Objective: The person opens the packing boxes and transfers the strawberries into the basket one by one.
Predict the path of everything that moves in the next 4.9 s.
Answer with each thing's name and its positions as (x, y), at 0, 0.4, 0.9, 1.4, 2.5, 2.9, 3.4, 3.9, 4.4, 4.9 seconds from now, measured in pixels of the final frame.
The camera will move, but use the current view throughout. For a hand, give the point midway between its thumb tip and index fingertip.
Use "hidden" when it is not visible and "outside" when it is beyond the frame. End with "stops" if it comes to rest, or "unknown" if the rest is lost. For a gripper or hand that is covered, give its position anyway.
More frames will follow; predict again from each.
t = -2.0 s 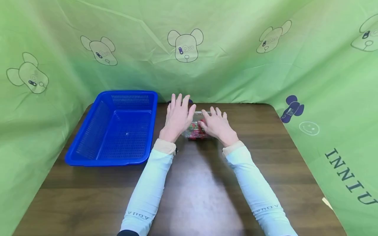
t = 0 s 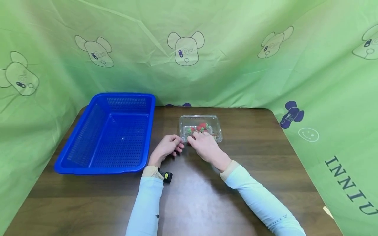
left hand: (186, 141) (186, 141) (185, 141) (185, 142) (185, 149) (186, 174) (131, 156) (52, 141) (60, 150) (69, 147)
right hand: (197, 141) (197, 141) (194, 140) (195, 135) (200, 108) (198, 113) (199, 127) (193, 130) (194, 134) (193, 134)

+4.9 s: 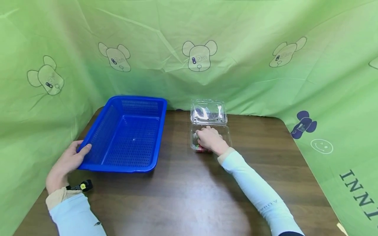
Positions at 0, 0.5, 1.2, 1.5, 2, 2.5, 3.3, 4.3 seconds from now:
red strawberry: (200, 139) (199, 139) (179, 117) (161, 119) (138, 125) (133, 136) (137, 142) (137, 142)
right hand: (202, 139) (203, 137) (180, 119) (162, 119) (139, 128) (135, 139) (135, 140) (165, 113)

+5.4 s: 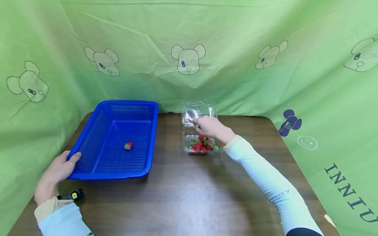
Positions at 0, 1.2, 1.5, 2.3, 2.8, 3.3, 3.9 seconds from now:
red strawberry: (201, 138) (201, 139) (200, 139) (186, 123) (164, 117) (146, 122) (132, 130)
right hand: (200, 127) (208, 141) (209, 140) (192, 126) (169, 120) (152, 125) (136, 133)

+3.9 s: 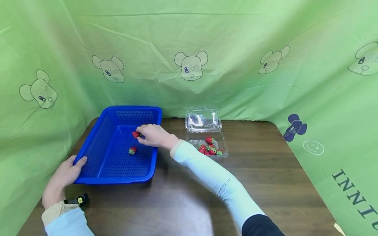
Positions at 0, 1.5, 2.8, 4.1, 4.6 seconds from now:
red strawberry: (136, 134) (143, 147) stops
red strawberry: (203, 147) (203, 147) hidden (201, 146) (201, 134)
right hand: (140, 137) (142, 132) (200, 135) (206, 148) (204, 136)

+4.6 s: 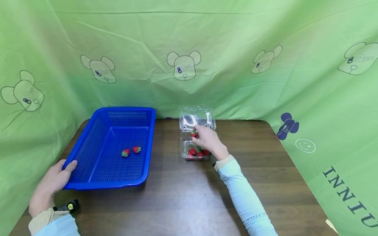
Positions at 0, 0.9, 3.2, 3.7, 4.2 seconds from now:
red strawberry: (195, 134) (162, 110) (109, 149) (103, 149) (103, 149)
right hand: (198, 137) (163, 111) (112, 146) (104, 140) (106, 123)

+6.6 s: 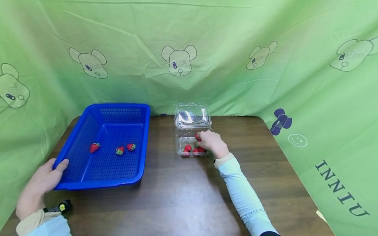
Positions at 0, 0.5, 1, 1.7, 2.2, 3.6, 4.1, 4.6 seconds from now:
red strawberry: (200, 144) hidden hidden (193, 134) (165, 130) (122, 159) hidden hidden
right hand: (204, 144) (203, 145) (203, 142) (197, 134) (166, 133) (122, 159) (123, 161) (114, 153)

